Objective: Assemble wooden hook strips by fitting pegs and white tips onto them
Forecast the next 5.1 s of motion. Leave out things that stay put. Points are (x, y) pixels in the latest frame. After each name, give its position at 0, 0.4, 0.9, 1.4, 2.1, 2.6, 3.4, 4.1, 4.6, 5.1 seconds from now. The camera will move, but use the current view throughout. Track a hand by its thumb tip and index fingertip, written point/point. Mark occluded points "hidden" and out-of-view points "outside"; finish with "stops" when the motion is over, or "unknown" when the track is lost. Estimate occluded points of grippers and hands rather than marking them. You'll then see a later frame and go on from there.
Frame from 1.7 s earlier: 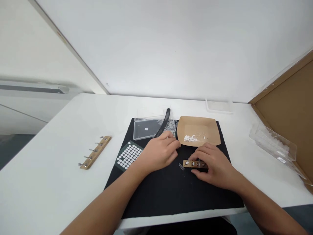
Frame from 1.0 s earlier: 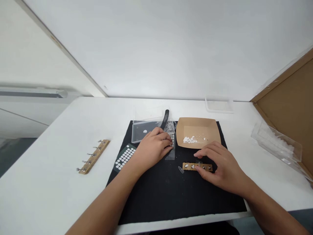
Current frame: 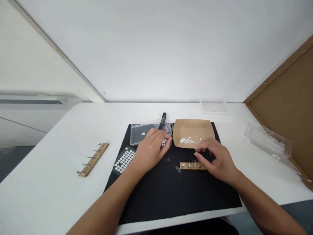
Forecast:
wooden strip with metal pegs: (194, 166) (194, 166) (194, 166) (194, 166) (197, 166) (199, 169) (197, 169) stops
small metal peg: (200, 166) (200, 166) (200, 166) (200, 166) (201, 165) (202, 166) (197, 162) (195, 156) stops
left hand: (170, 140)/(170, 142) (188, 155)/(189, 160) (191, 157)/(190, 163) (198, 170)/(199, 160) (202, 167)/(201, 169) (201, 167)/(199, 170) (196, 163)/(201, 162) (192, 158)/(197, 156) (192, 159)/(196, 159) (191, 159)/(196, 159)
right hand: (197, 153)/(196, 151) (192, 158)/(192, 156) (194, 158)/(194, 161) (206, 153)/(205, 154) (207, 163)/(207, 165) (207, 162)/(206, 164) (206, 155)/(205, 156) (200, 159)/(199, 161) (199, 158)/(197, 159) (200, 158)/(196, 159)

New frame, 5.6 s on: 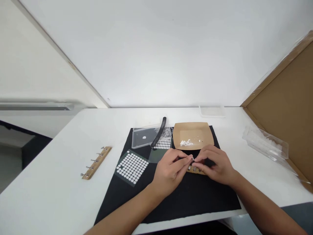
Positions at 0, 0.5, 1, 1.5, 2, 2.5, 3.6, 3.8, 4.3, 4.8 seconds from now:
small metal peg: (193, 159) (192, 159) (194, 162) (195, 164) (202, 170) stops
left hand: (190, 160)/(194, 159) (187, 161)/(193, 159) (190, 163)/(194, 162) (197, 169)/(195, 166) (197, 175)/(195, 168) (196, 177)/(193, 167) (192, 171)/(189, 167) (191, 173)/(185, 162) (163, 152)/(162, 151) (170, 151)/(168, 152)
right hand: (195, 164)/(196, 163) (192, 161)/(196, 164) (195, 167)/(194, 163) (198, 166)/(197, 166) (203, 174)/(202, 176) (203, 172)/(200, 173) (204, 170)/(201, 169) stops

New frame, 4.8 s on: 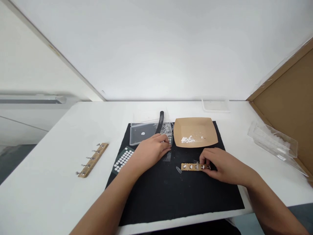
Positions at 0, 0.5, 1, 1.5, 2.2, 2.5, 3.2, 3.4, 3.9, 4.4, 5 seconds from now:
wooden strip with metal pegs: (196, 167) (196, 166) (196, 167) (196, 167) (198, 169) (198, 169) (201, 167) (204, 167) (207, 165) hidden hidden
left hand: (170, 147)/(168, 149) (169, 147)/(167, 149) (168, 143)/(167, 145) (180, 149)/(182, 151) (196, 159)/(193, 164) (197, 160)/(194, 164) (209, 175)/(210, 162) (209, 172)/(208, 165) (211, 168)/(208, 169) stops
right hand: (208, 169)/(204, 167) (213, 171)/(218, 168) (210, 170)/(211, 171) (207, 174)/(210, 166) (197, 164)/(197, 163) (198, 162)/(199, 163) (218, 161)/(217, 163) (216, 166)/(216, 169) (215, 164)/(216, 167) stops

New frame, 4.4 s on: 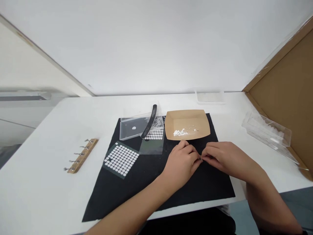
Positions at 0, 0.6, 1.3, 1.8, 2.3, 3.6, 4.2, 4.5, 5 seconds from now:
left hand: (201, 160)/(199, 160) (201, 160)/(201, 161) (201, 160)/(201, 161) (201, 158)/(200, 161) (202, 159)/(199, 162) (193, 161)/(194, 160) (173, 164)/(178, 152) (174, 164)/(177, 157) (173, 163)/(175, 164)
right hand: (205, 157)/(208, 161) (205, 157)/(207, 161) (205, 158)/(207, 163) (204, 161)/(210, 166) (205, 157)/(202, 161) (203, 161)/(202, 159) (202, 164)/(200, 158) stops

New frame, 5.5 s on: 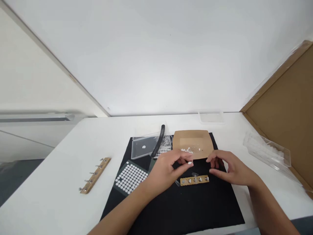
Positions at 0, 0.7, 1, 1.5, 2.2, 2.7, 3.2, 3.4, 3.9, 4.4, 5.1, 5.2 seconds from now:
brown paper tray: (193, 144) (193, 144) (189, 151) stops
small metal peg: (190, 163) (182, 151) (184, 155) (185, 156) (186, 155) (186, 158) (186, 157) (186, 157) (185, 158) (185, 159) (184, 161) (184, 161)
left hand: (192, 164)/(193, 159) (179, 152)/(182, 151) (183, 157)/(185, 156) (184, 156)/(184, 152) (182, 157)/(187, 154) (182, 161)/(185, 159) (183, 158)/(186, 156) (184, 158)/(186, 157) (182, 159)/(185, 160) (182, 160)/(185, 160) (183, 162)/(183, 163) (183, 162)/(184, 163)
right hand: (210, 171)/(207, 164) (190, 159)/(190, 160) (186, 171)/(187, 162) (186, 158)/(182, 154) (189, 157)/(188, 156) (187, 161)/(187, 160) (188, 162)/(189, 163) (188, 161)/(189, 162) (189, 162)/(189, 163) (190, 163)/(189, 164) (188, 164)/(189, 167) (188, 165)/(189, 167)

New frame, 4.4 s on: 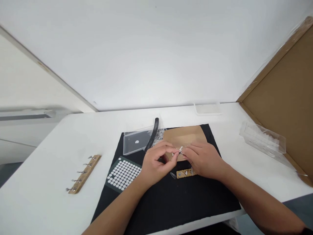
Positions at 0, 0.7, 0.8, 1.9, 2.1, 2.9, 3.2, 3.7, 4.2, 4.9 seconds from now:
small metal peg: (180, 151) (179, 154) (179, 154) (180, 155) (181, 156) (181, 154) (177, 149) (181, 155) (185, 163) (184, 165)
left hand: (177, 153)/(180, 153) (177, 155)/(178, 156) (178, 155)/(179, 156) (180, 158)/(181, 157) (180, 159)/(181, 160) (181, 153)/(180, 158) (177, 146)/(177, 151) (169, 144)/(174, 136) (184, 167)/(188, 161) (185, 169)/(187, 168)
right hand: (185, 155)/(185, 157) (183, 157)/(184, 160) (183, 158)/(184, 160) (184, 156)/(185, 159) (185, 156)/(184, 158) (188, 151)/(183, 153) (188, 149)/(181, 150) (187, 149)/(185, 148) (187, 161)/(180, 162) (185, 166)/(183, 166)

